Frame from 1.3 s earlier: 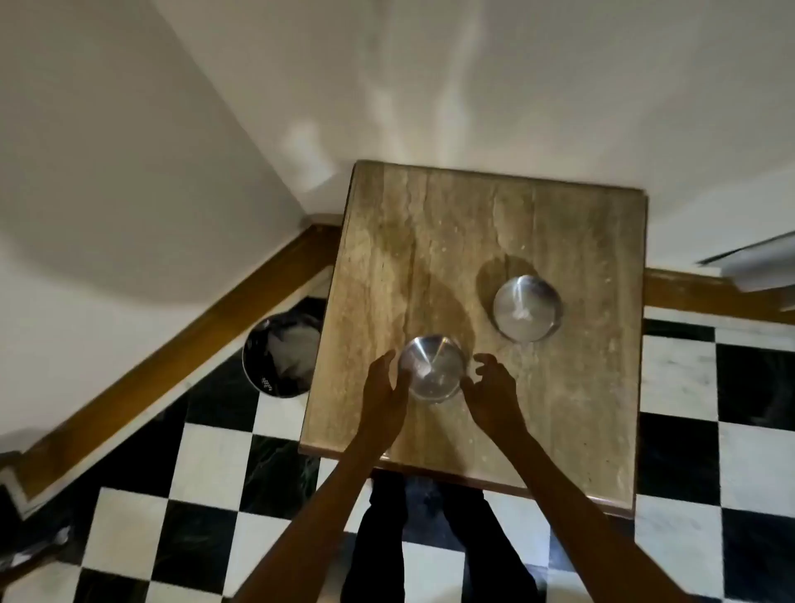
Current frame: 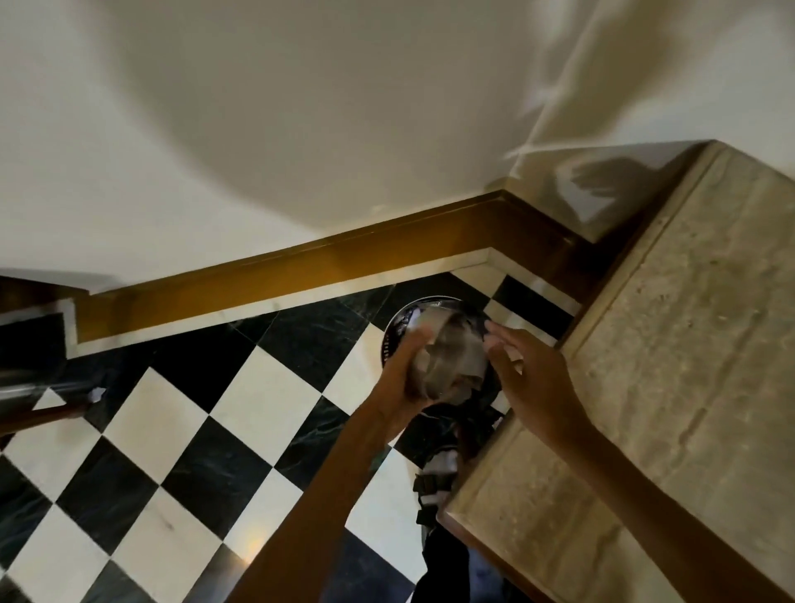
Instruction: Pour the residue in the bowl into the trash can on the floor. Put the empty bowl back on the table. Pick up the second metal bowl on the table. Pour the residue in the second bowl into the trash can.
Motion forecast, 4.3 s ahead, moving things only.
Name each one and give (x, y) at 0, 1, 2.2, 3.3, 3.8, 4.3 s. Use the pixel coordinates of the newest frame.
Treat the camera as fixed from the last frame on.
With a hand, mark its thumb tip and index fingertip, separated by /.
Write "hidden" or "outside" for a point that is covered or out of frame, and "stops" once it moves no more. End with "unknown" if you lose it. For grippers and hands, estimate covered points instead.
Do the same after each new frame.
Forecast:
small round metal bowl: (447, 354) (450, 358) (764, 376) outside stops
small round metal bowl: outside outside outside outside outside (479, 408)
left hand: (432, 327)/(449, 335) (487, 396)/(438, 314) (772, 344)/(733, 334) outside (748, 522)/(773, 555) (451, 396)/(488, 387)
right hand: (493, 342)/(489, 322) (438, 424)/(450, 341) outside outside outside (539, 425)/(529, 401)

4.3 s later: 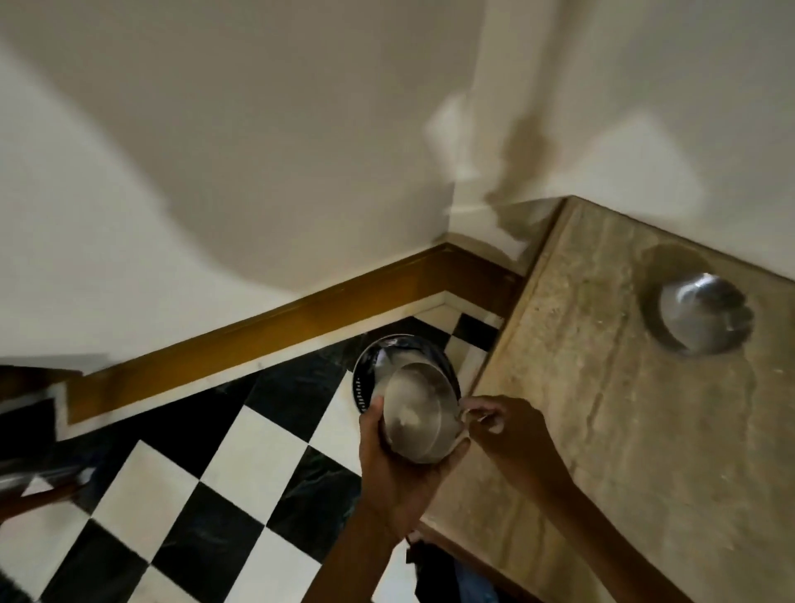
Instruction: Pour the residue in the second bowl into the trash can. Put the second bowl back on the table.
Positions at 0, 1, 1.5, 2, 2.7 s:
small round metal bowl: (420, 412) (403, 373) (405, 381) (473, 397) outside
left hand: (395, 402)/(427, 396) (435, 411)/(397, 342) (438, 420)/(398, 345) (434, 373)/(465, 381) (776, 408)/(744, 405)
right hand: (468, 420)/(460, 404) (391, 427)/(404, 371) (393, 433)/(405, 368) (509, 409)/(507, 367) outside

